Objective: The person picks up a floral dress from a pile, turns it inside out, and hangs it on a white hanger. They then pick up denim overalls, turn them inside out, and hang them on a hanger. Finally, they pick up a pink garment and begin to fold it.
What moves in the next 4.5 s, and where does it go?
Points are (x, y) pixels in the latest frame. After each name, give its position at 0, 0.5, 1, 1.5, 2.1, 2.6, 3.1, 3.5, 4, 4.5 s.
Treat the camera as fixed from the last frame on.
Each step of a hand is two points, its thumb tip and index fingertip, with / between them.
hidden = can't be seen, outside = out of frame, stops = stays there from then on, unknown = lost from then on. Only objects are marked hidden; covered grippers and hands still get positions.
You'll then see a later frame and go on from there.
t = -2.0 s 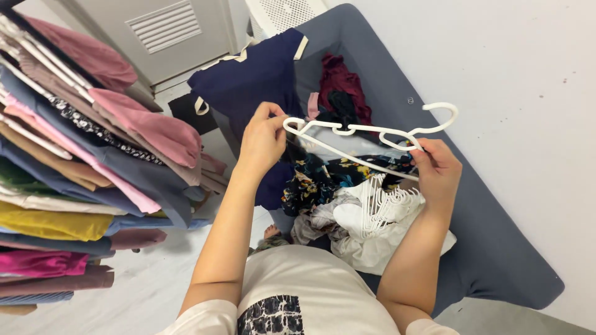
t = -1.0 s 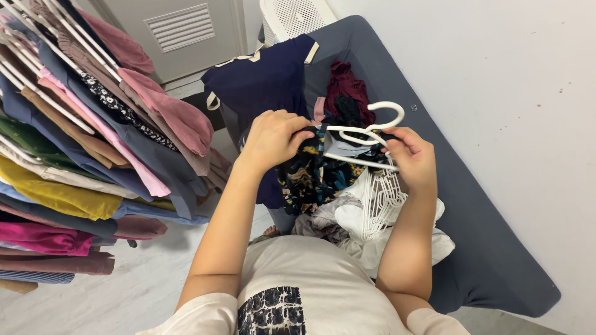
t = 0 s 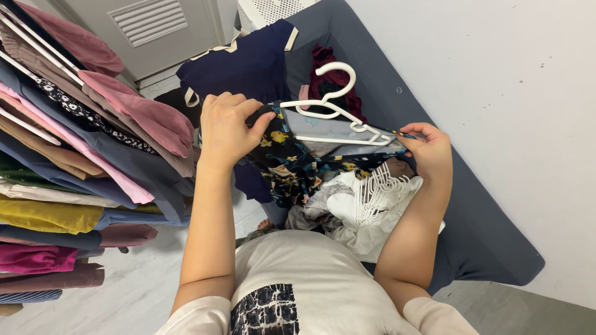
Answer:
white plastic hanger: (321, 114) (313, 99) (319, 97) (296, 83) (306, 99) (309, 93) (315, 91) (338, 86) (393, 46) (403, 36)
black floral dress: (296, 165) (297, 162) (300, 162) (300, 156) (299, 163) (298, 158) (295, 157) (296, 157) (303, 134) (299, 122)
left hand: (273, 115)/(259, 111) (263, 109)/(246, 107) (266, 105)/(250, 103) (246, 95)/(229, 95) (254, 107)/(239, 107) (256, 102)/(242, 105) (261, 102)/(246, 101) (277, 115)/(256, 80) (295, 149)/(276, 117) (281, 117)/(278, 101)
right hand: (400, 136)/(402, 129) (399, 135)/(411, 111) (402, 116)/(418, 118) (428, 121)/(429, 118) (425, 119)/(417, 115) (396, 118)/(399, 106) (402, 114)/(406, 95) (375, 92)/(378, 91) (425, 60)/(426, 62) (428, 64)/(430, 64)

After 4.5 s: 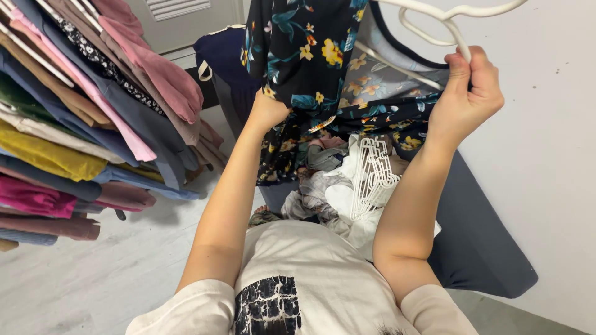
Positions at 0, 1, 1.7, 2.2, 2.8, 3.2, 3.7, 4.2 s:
white plastic hanger: (433, 23) outside (271, 20) outside (233, 7) stops
black floral dress: (317, 98) (289, 70) (257, 54) (251, 29) (257, 59) (261, 69) (249, 76) (249, 76)
left hand: (297, 95)/(296, 78) (282, 69)/(275, 47) outside outside (222, 29)/(206, 20) (222, 46)/(218, 54) (231, 54)/(210, 43) (278, 94)/(279, 83)
right hand: (457, 50)/(458, 51) outside outside outside (273, 30)/(272, 22) (278, 31)/(278, 23) (289, 45)/(290, 34) (333, 117)/(338, 110)

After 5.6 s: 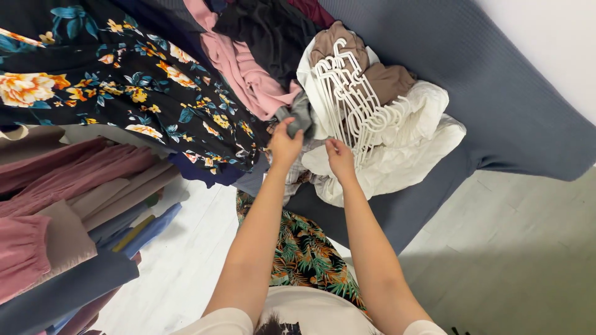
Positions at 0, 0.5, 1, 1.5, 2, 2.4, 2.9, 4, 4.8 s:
denim overalls: (298, 116) (334, 129) (363, 151) (443, 176) (512, 219) (460, 186) (371, 152) (348, 132) (278, 185)
light pink garment: (247, 76) (247, 76) (291, 101) (306, 89) (292, 106) (273, 150) (248, 197) stops
left hand: (302, 128)/(292, 115) (324, 154)/(318, 140) (302, 122)/(299, 118) (295, 131)/(269, 118) (302, 155)/(290, 123) (327, 179)/(314, 136) (337, 218)/(329, 179) (289, 252)/(277, 218) (328, 242)/(316, 234)
right hand: (325, 140)/(326, 139) (346, 134)/(345, 127) (389, 160)/(389, 154) (547, 257)/(547, 205) outside outside (434, 198)/(471, 152) (422, 222)/(441, 168) (353, 248)/(359, 231)

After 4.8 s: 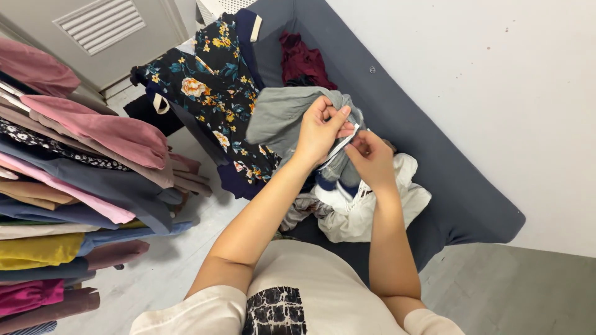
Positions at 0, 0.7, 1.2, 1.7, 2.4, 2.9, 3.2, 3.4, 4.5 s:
denim overalls: (312, 130) (331, 140) (321, 158) (343, 154) (323, 147) (330, 150) (338, 151) (347, 154) (330, 139)
left hand: (345, 108)/(339, 110) (323, 133)/(312, 105) (320, 130)/(329, 90) (303, 134)/(308, 126) (335, 113)/(344, 99) (319, 113)/(289, 85) (330, 169)/(315, 134) (333, 161)/(327, 137) (318, 102)/(320, 113)
right hand: (348, 148)/(353, 139) (391, 109)/(381, 111) (347, 132)/(348, 126) (384, 118)/(384, 116) (339, 141)/(345, 131) (363, 120)/(353, 118) (367, 112)/(356, 111) (377, 113)/(365, 111) (354, 132)/(349, 116)

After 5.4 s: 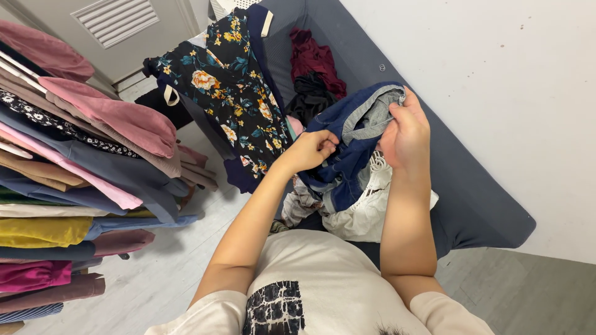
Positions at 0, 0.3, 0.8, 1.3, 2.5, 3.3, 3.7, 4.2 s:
denim overalls: (354, 140) (360, 135) (350, 141) (322, 135) (358, 110) (315, 131) (304, 127) (325, 127)
left hand: (335, 149)/(338, 142) (328, 134)/(305, 108) (293, 112)/(302, 115) (332, 112)/(337, 104) (287, 120)/(284, 119) (309, 100)/(311, 100) (275, 88)/(274, 89) (312, 97)/(299, 103)
right hand: (395, 105)/(388, 79) (422, 101)/(408, 80) (450, 97)/(449, 85) (336, 160)/(344, 122) (441, 83)/(460, 66) (324, 133)/(337, 138) (355, 114)/(344, 111) (349, 114)/(365, 107)

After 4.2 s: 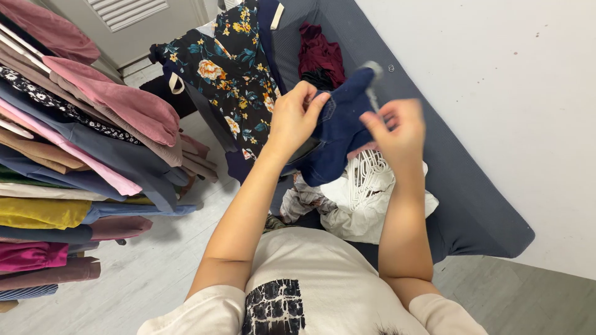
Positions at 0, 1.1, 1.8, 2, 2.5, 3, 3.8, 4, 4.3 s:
denim overalls: (337, 126) (398, 101) (303, 152) (296, 162) (322, 159) (343, 136) (302, 163) stops
left hand: (326, 94)/(312, 99) (320, 161)/(319, 143) (327, 119)/(316, 114) (333, 130)/(320, 124) (298, 125)/(312, 124) (340, 156)/(328, 132) (294, 126)/(306, 76) (288, 121)/(291, 65) (287, 119)/(283, 63)
right hand: (362, 114)/(379, 108) (463, 89)/(473, 64) (361, 133)/(365, 112) (342, 122)/(357, 85) (376, 120)/(366, 120) (390, 105)/(376, 99) (363, 126)/(371, 116) (354, 138)/(353, 128) (369, 128)/(377, 121)

